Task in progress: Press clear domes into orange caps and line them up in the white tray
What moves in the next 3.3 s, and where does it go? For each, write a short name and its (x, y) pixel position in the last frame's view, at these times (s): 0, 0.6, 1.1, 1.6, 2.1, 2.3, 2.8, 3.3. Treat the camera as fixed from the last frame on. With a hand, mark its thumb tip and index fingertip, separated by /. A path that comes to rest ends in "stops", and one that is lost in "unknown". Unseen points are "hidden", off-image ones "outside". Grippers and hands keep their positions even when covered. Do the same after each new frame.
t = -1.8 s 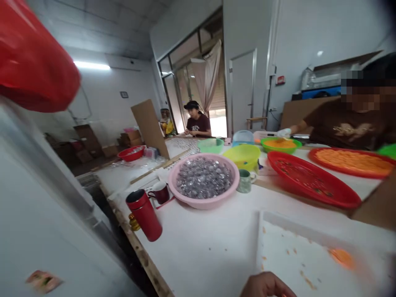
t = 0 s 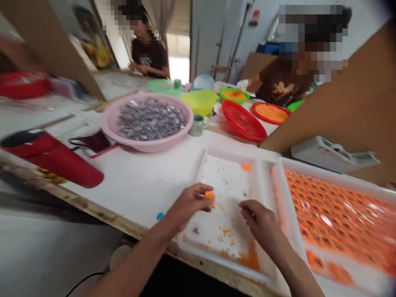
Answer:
orange cap: (210, 195) (206, 190) (213, 201) (230, 216) (229, 215) (229, 215) (235, 219) (236, 218)
clear dome: hidden hidden (239, 211) (240, 222) (241, 227) (245, 228) (245, 227) (237, 216)
left hand: (219, 202)/(218, 194) (210, 191)/(211, 184) (219, 203)/(219, 197) (237, 224)/(240, 213) (234, 221)/(236, 210) (233, 221)/(236, 210) (240, 221)/(243, 213) (239, 224)/(246, 216)
right hand: (252, 212)/(250, 212) (260, 215)/(252, 215) (241, 210)/(239, 215) (240, 220)/(242, 216) (245, 222)/(248, 219) (246, 224)/(247, 213) (245, 227)/(247, 223) (241, 222)/(245, 224)

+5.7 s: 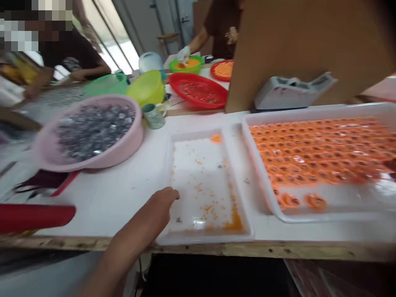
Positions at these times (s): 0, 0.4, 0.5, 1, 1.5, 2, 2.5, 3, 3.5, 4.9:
orange cap: (216, 139) (216, 139) (216, 139) (215, 140) (189, 180) (187, 207) (191, 206) (195, 222) (195, 224) (203, 217)
clear dome: (179, 219) (183, 218) (185, 217) (192, 215) (199, 212) (199, 213) (198, 214) (193, 222) (191, 226) (196, 225)
left hand: (159, 210)/(178, 204) (165, 166)/(170, 165) (175, 151)/(178, 151) (217, 139)/(214, 135) (195, 185)/(197, 178) (186, 213)/(190, 202) (190, 218)/(193, 200) (192, 211)/(195, 209) (198, 200)/(193, 214) (201, 229)/(205, 207)

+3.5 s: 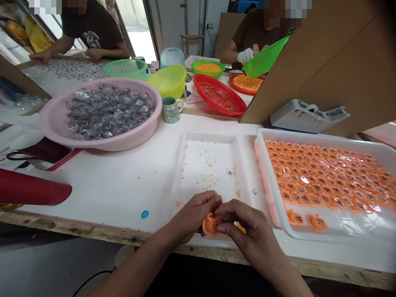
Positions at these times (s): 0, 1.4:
orange cap: (211, 224) (225, 217)
clear dome: (214, 224) (226, 223)
left hand: (224, 200)/(216, 212) (232, 228)/(237, 207)
right hand: (218, 224)/(215, 218) (239, 224)/(235, 223)

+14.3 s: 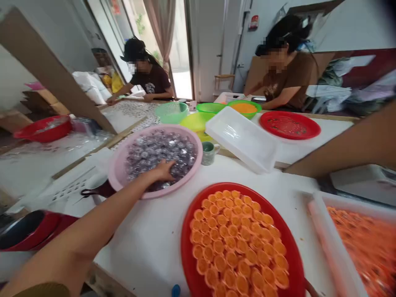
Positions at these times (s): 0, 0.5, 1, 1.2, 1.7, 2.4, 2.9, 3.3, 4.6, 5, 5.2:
red plate of orange caps: hidden (229, 213) (233, 239) stops
handful of clear domes: (171, 170) (211, 209) (291, 288) outside outside outside stops

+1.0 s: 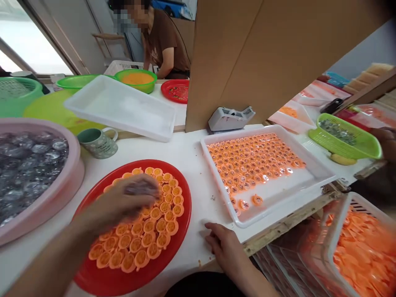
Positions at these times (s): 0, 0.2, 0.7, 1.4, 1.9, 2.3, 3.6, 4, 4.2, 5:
handful of clear domes: (186, 217) (215, 221) (220, 230) (204, 220) stops
clear dome: hidden hidden hidden hidden (207, 245) (202, 235) (196, 235) (197, 233) (197, 233) (152, 252)
right hand: (209, 235)/(202, 224) (226, 242)/(217, 235) (234, 241)/(227, 239) (202, 256)/(192, 255) (204, 252)/(207, 236) (205, 236)/(202, 235) (197, 236)/(202, 240) (199, 232)/(203, 237) (198, 233)/(202, 237) (175, 260)/(147, 255)

